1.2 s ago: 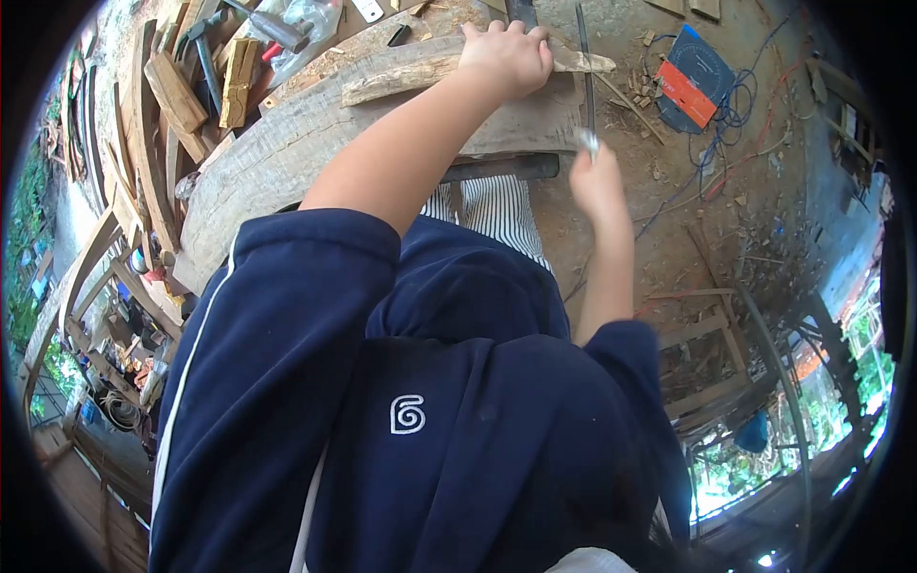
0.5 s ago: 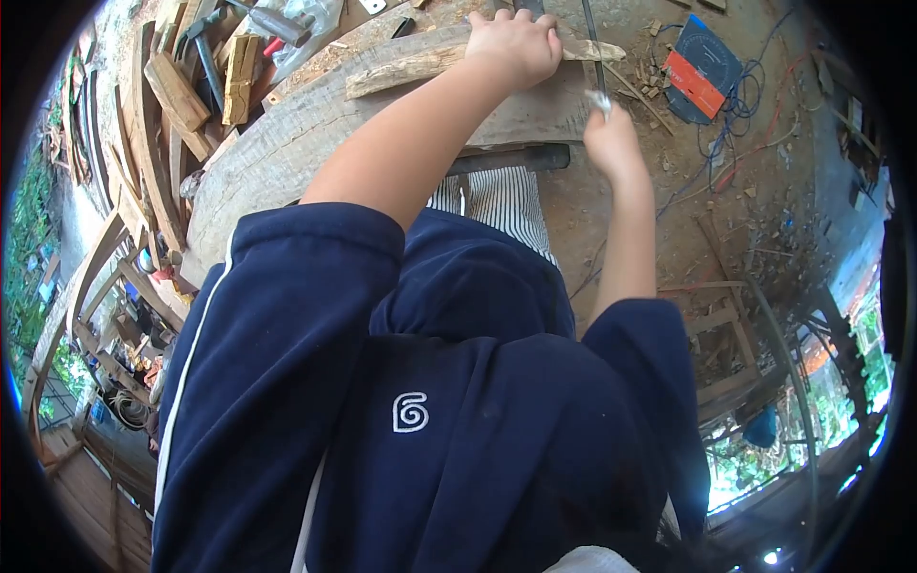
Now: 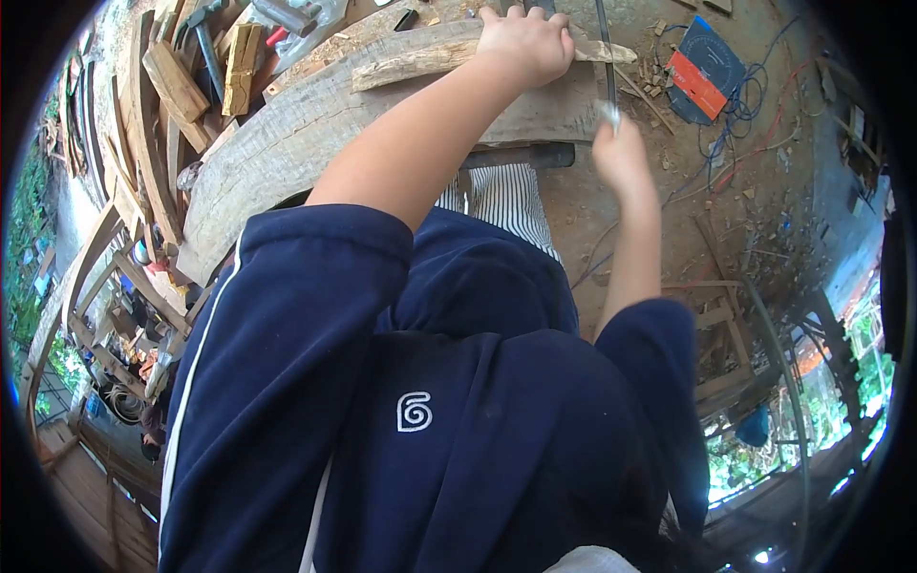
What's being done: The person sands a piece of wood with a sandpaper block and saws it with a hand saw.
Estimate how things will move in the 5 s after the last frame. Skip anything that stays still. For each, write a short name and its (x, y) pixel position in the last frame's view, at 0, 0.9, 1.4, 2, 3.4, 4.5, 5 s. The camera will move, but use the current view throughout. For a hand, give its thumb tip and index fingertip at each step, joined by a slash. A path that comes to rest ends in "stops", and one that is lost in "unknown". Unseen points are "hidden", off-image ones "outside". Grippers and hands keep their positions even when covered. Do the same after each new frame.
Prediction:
thin saw blade with white wrapped handle: (609, 69) (610, 96) (613, 100) (607, 66) (622, 167) (623, 115) (619, 97)
left hand: (564, 33)/(551, 25) (565, 34)/(553, 23) (564, 34)/(553, 25) (566, 35)/(553, 26) (578, 66)/(577, 33) (577, 39)/(551, 28) (577, 36)/(544, 33)
right hand: (604, 136)/(597, 125) (603, 148)/(602, 145) (604, 148)/(601, 144) (601, 133)/(597, 127) (603, 228)/(604, 227) (610, 161)/(616, 159) (615, 152)/(621, 144)

